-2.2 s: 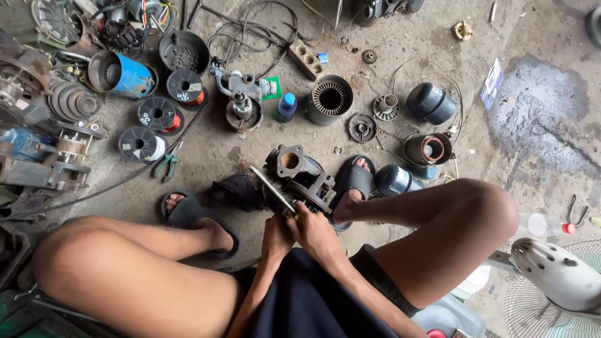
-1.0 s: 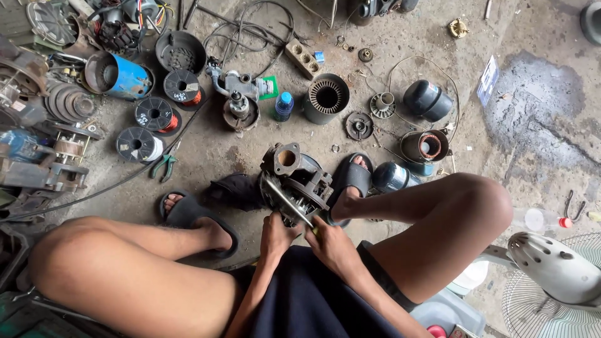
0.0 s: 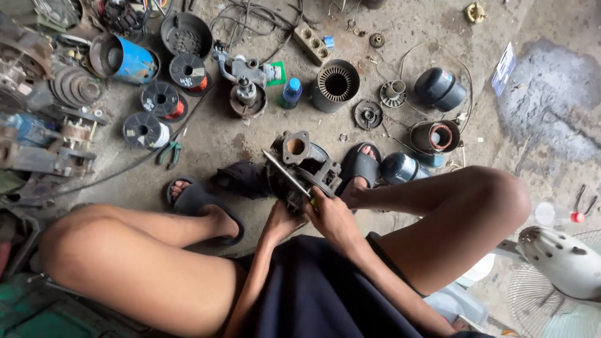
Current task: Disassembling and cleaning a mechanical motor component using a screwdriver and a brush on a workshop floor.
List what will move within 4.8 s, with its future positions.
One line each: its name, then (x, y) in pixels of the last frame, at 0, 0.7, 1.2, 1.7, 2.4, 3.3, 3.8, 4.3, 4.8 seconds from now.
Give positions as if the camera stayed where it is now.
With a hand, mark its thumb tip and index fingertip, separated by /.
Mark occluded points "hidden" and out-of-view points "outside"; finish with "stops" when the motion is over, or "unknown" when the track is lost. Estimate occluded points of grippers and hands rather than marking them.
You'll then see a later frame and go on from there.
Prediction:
wire brush with yellow handle: (299, 186) (328, 206) (349, 193) (350, 198) (352, 195) (352, 194) (353, 195) (349, 201) (347, 201)
metal pump housing with rotor: (302, 171) (304, 172) (306, 158) (309, 165) (307, 162) stops
left hand: (307, 213)/(300, 208) (313, 208)/(295, 199) (300, 175)/(303, 189) (304, 189)/(303, 204) (297, 191)/(293, 184) (305, 197)/(295, 182) (297, 192)/(294, 185) (306, 196)/(292, 184) (322, 202)/(297, 186)
right hand: (306, 207)/(312, 195) (336, 226)/(341, 227) (350, 212)/(356, 212) (352, 216)/(358, 225) (355, 211)/(358, 221) (355, 211)/(358, 220) (355, 211)/(359, 220) (353, 219)/(363, 228) (349, 218)/(359, 226)

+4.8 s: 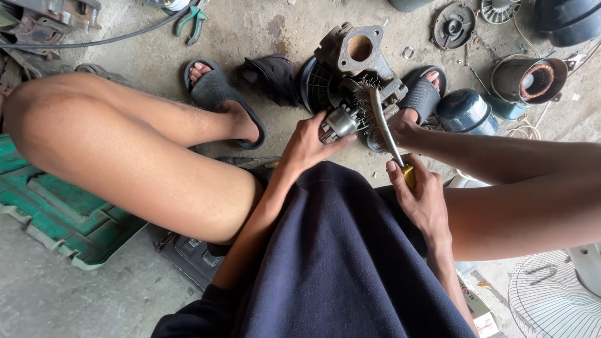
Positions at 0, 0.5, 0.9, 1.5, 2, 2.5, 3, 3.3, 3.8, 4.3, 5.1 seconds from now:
wire brush with yellow handle: (390, 143) (387, 142) (386, 142) (385, 141) (356, 128) (360, 123) (357, 144) (362, 157) (351, 132) (356, 110) (348, 110)
left hand: (358, 138)/(331, 113) (359, 122)/(344, 124) (343, 112)/(335, 119) (372, 141)/(342, 103) (341, 134)/(329, 115) (342, 134)/(326, 113) (343, 138)/(327, 117) (343, 143)/(327, 117) (340, 135)/(325, 117) stops
right hand: (388, 163)/(395, 174) (384, 163)/(395, 169) (387, 164)/(398, 181) (386, 165)/(392, 178) (358, 150)/(367, 151) (360, 149)/(381, 143) (357, 170)/(375, 173) (360, 180)/(379, 184) (351, 155)/(364, 160) (354, 131)/(369, 138) (350, 132)/(363, 139)

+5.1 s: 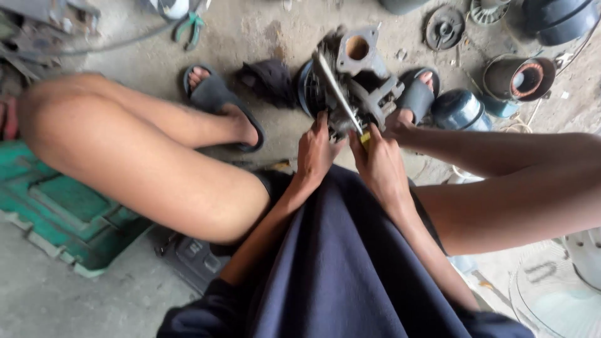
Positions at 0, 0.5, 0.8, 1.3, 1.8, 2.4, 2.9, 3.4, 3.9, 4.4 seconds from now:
wire brush with yellow handle: (349, 114) (349, 149) (345, 130) (356, 133) (376, 147) (351, 146) (341, 116) (342, 140) (348, 156) (344, 156)
metal pump housing with rotor: (351, 84) (349, 90) (350, 86) (352, 90) (354, 83) (353, 85) (346, 88) (333, 106) stops
left hand: (344, 137)/(327, 117) (342, 141)/(327, 125) (342, 139)/(329, 124) (347, 142)/(330, 128) (354, 141)/(336, 118) (348, 137)/(332, 124) (346, 138)/(331, 125) (342, 155)/(328, 146) (338, 150)/(323, 134) (337, 157)/(325, 138)
right hand: (351, 135)/(364, 141) (351, 172)/(369, 171) (345, 148)/(356, 146) (359, 152)/(369, 156) (389, 173)/(385, 181) (361, 168)/(364, 176) (349, 137)/(350, 147) (351, 160)/(355, 177) (359, 176)/(364, 193) (353, 174)/(355, 192)

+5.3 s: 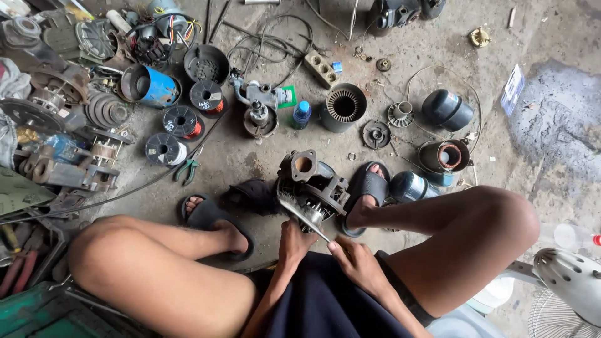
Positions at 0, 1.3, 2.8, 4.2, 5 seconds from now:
wire brush with yellow handle: (317, 230) (333, 207) (342, 198) (357, 141) (341, 139)
metal pump housing with rotor: (310, 190) (316, 193) (316, 193) (320, 211) (315, 206)
left hand: (319, 229)/(306, 220) (279, 197)/(281, 176) (279, 203)/(284, 193) (327, 246)/(302, 231) (327, 235)/(305, 223)
right hand: (331, 245)/(334, 252) (358, 213)/(358, 220) (370, 221)/(369, 197) (348, 129)/(345, 145) (336, 133)/(334, 143)

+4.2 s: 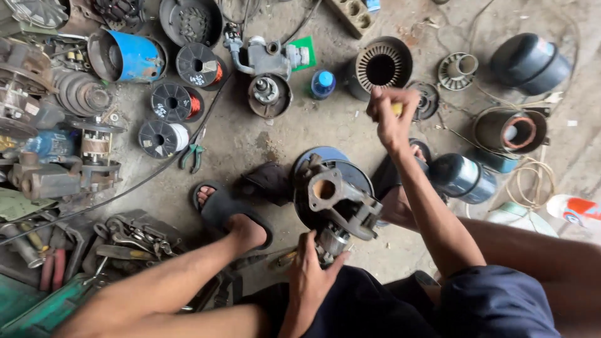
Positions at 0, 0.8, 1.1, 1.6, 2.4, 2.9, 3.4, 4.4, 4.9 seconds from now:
wire brush with yellow handle: (392, 111) (363, 96) (380, 112) (441, 225) (371, 242) (360, 227) (367, 229) (398, 204) (382, 208)
metal pump housing with rotor: (336, 208) (328, 198) (320, 201) (343, 192) (327, 160) (333, 180) (331, 180) (327, 178) (325, 181)
left hand: (347, 254)/(314, 233) (346, 237)/(317, 218) (337, 242)/(307, 221) (358, 233)/(327, 210) (335, 212)/(314, 206) (334, 215)/(337, 216) (352, 222)/(313, 192) (323, 203)/(331, 210) (322, 207)/(320, 211)
right hand: (378, 90)/(372, 115) (357, 87)/(352, 102) (402, 76)/(390, 108) (553, 229)/(488, 202) (462, 270)/(419, 236) (379, 272)/(374, 244) (382, 260)/(384, 255) (400, 232)/(401, 239) (391, 240)/(400, 245)

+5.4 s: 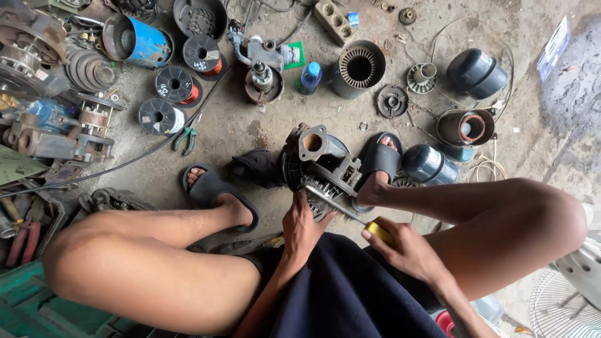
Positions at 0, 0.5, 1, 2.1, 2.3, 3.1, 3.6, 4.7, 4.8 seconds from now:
wire brush with yellow handle: (349, 214) (326, 202) (334, 213) (321, 193) (330, 215) (328, 213) (318, 194) (378, 116) (384, 117)
left hand: (335, 212)/(302, 189) (327, 210)/(315, 205) (328, 214)/(315, 206) (332, 211)/(317, 206) (333, 215)/(315, 204) (331, 216)/(318, 205) (328, 209)/(318, 205) (323, 198)/(312, 196) (310, 194)/(308, 197)
right hand: (366, 235)/(369, 236) (338, 226)/(344, 219) (349, 238)/(357, 233) (334, 220)/(340, 207) (341, 240)/(351, 235) (341, 237)/(348, 232) (331, 220)/(335, 207) (380, 128)/(387, 145) (382, 133)/(393, 146)

